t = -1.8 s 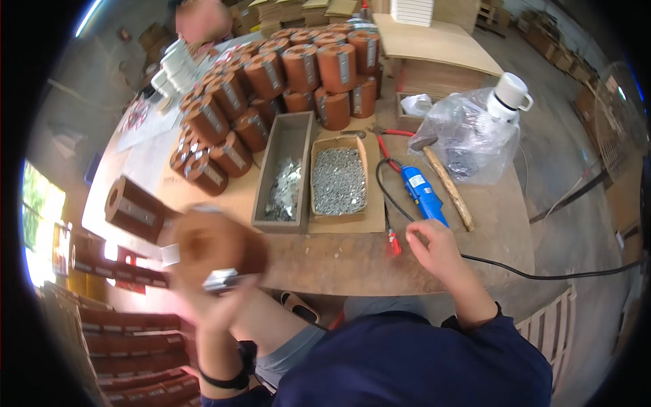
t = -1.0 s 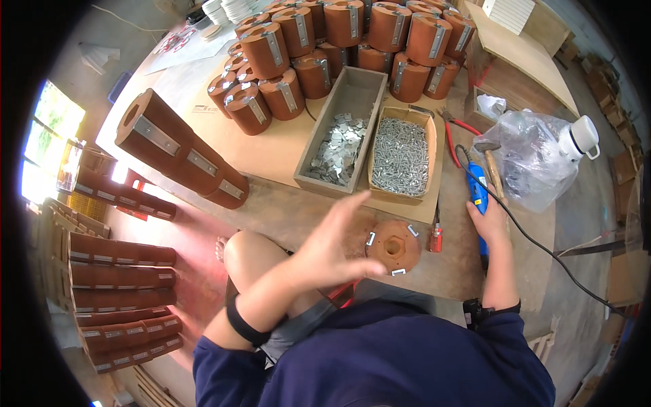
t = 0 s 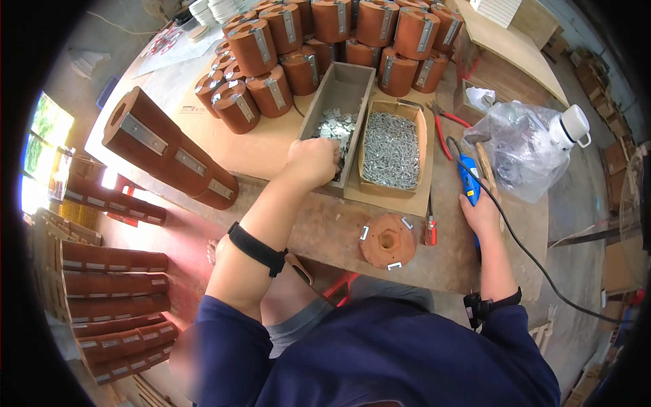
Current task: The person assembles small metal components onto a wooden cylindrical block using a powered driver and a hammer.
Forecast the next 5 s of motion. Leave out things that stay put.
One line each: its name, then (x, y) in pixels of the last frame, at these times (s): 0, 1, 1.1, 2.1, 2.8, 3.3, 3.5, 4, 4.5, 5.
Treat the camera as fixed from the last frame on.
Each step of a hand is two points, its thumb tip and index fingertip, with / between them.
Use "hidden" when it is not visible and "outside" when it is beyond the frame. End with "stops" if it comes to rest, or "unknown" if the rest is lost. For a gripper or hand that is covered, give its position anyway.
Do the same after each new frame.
blue electric screwdriver: (472, 195) (471, 193) (470, 192) (471, 191) (471, 192) (472, 191) (469, 192) (471, 192) (485, 198) (538, 247)
small screw: hidden hidden hidden hidden hidden hidden hidden hidden (384, 246) (394, 257)
left hand: (332, 172)/(328, 163) (379, 272)/(394, 260) (378, 273)/(394, 260) (387, 269)/(388, 251) (387, 271)/(389, 252) (400, 208)/(394, 179) (385, 163)/(385, 151) (390, 155)/(389, 152) (382, 249)/(383, 239) (395, 263)/(390, 258)
right hand: (462, 198)/(482, 180) (463, 195)/(480, 183) (463, 195)/(480, 183) (464, 195)/(480, 180) (464, 195)/(480, 182) (463, 196)/(481, 182) (460, 198)/(478, 181) (461, 196)/(478, 180) (471, 198)/(487, 182) (573, 244)/(564, 153)

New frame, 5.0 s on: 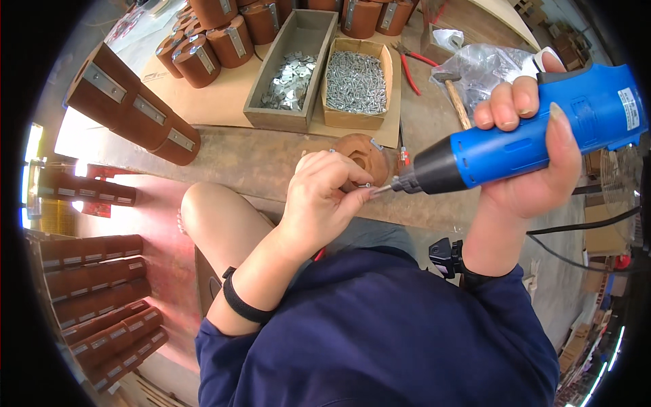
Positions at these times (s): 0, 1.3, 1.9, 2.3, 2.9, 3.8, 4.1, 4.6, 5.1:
blue electric screwdriver: (529, 137) (527, 118) (511, 112) (500, 108) (483, 103) (466, 94) (465, 90) (450, 128) (432, 152)
left hand: (367, 193)/(361, 186) (368, 191)/(369, 177) (349, 197)/(370, 175) (352, 198)/(370, 176) (373, 204)/(365, 164) (372, 198)/(359, 175) (372, 200)/(363, 175) (365, 196)/(361, 171) (365, 197)/(362, 170)
right hand: (569, 131)/(536, 46) (491, 116)/(504, 29) (445, 114)/(479, 30) unknown

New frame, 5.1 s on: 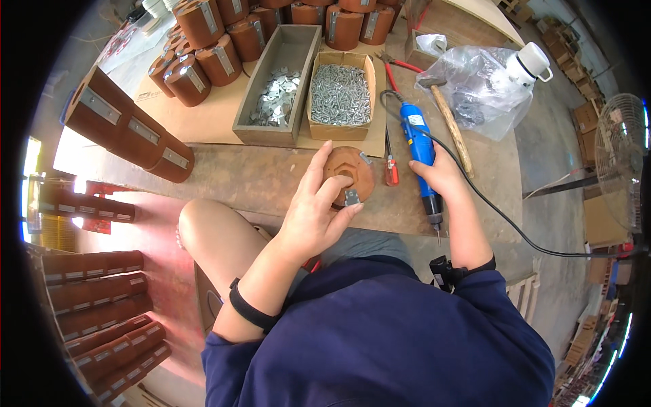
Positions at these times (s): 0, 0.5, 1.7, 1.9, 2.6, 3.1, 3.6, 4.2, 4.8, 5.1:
red-handled screwdriver: (391, 166) (391, 166) (410, 148) (407, 149) (375, 145) (351, 176) (347, 180) (373, 131) (352, 177) (378, 166)
left hand: (354, 206)/(349, 180) (354, 209)/(345, 185) (357, 207)/(347, 185) (356, 207)/(348, 184) (361, 209)/(351, 185) (361, 210)/(350, 183) (357, 212)/(351, 187) (356, 209)/(350, 187) (351, 205)/(347, 184) (342, 195)/(346, 183)
right hand: (413, 160)/(431, 138) (413, 175)/(416, 157) (445, 104)/(417, 132) (434, 110)/(410, 136) (373, 156)/(370, 167) (383, 134)/(376, 140) (375, 143)/(390, 168) (356, 145)/(375, 156) (375, 117)/(369, 127) (340, 123)/(357, 143)

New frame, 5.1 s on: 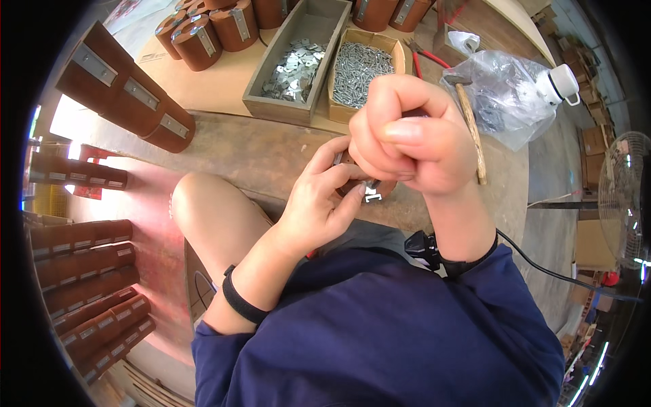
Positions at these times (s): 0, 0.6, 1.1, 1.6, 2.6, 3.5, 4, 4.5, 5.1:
brown wooden cylinder with metal brackets: (358, 171) (365, 164) (362, 165) (355, 175) (330, 161) (332, 157) (330, 168) (315, 149) (314, 156)
red-handled screwdriver: (424, 175) (469, 166) (423, 171) (400, 174) stops
wooden-handled hammer: (472, 126) (472, 126) (472, 126) (471, 128) (534, 108) (385, 143) (389, 152) (364, 141) (350, 163)
small metal plate: (370, 187) hidden hidden (369, 187) (338, 158) (331, 144) (334, 151) (307, 136) (308, 137)
left hand: (357, 187)/(363, 174) (361, 183)/(366, 167) (366, 179)/(362, 168) (354, 180)/(341, 156) (354, 192)/(318, 131) (359, 182)/(299, 117) (343, 209)/(321, 133) (340, 180)/(288, 123) (334, 186)/(288, 130)
right hand: (388, 113)/(400, 140) (518, 116)/(513, 123) (408, 166)/(413, 167) (466, 137)/(474, 123) (506, 162)/(513, 136) (427, 210)/(425, 165) (418, 208)/(418, 167) (401, 200)/(399, 157) (394, 215)/(385, 170)

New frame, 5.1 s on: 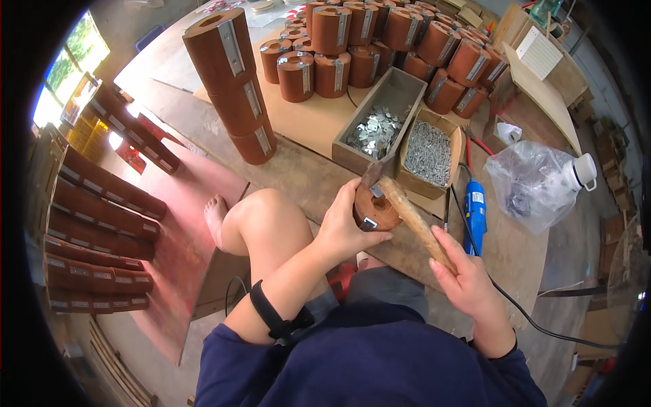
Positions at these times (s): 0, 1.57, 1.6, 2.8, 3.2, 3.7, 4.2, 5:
wooden-handled hammer: (412, 217) (426, 196) (427, 195) (425, 205) (417, 207) (429, 206) (510, 210) (502, 216)
left hand: (387, 236)/(361, 179) (386, 236)/(363, 181) (385, 236)/(362, 182) (388, 236)/(365, 181) (387, 235)/(364, 180) (385, 239)/(362, 181) (379, 231)/(373, 178) (402, 234)/(401, 178)
right hand: (433, 267)/(435, 229) (440, 257)/(446, 217) (443, 256)/(450, 215) (439, 257)/(445, 219) (433, 259)/(438, 221) (438, 256)/(449, 219) (502, 241)/(506, 226) (498, 238)/(505, 229)

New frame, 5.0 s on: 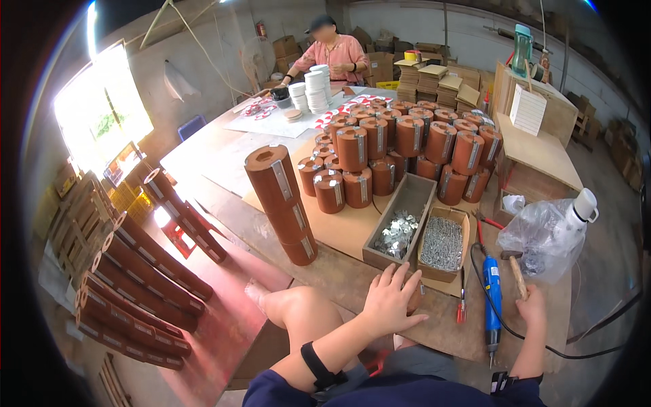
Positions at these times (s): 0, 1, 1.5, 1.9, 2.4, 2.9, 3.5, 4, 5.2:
brown wooden cylinder with metal brackets: (409, 293) (398, 291) (403, 296) (404, 295) (402, 296) (404, 297) (395, 300) (398, 296) (364, 199)
left hand: (423, 314)/(418, 269) (401, 322)/(385, 272) (399, 321)/(391, 275) (395, 319)/(389, 272) (389, 279)/(392, 281) (393, 277)/(396, 276) (380, 278)/(389, 278) (375, 274)/(385, 271) (336, 291)/(349, 286)
right hand: (519, 301)/(525, 290) (395, 289)/(404, 258) (403, 324)/(405, 273) (402, 322)/(405, 271) (404, 322)/(405, 272) (406, 322)/(406, 271) (397, 319)/(391, 273) (400, 315)/(396, 267) (356, 204)/(366, 169)

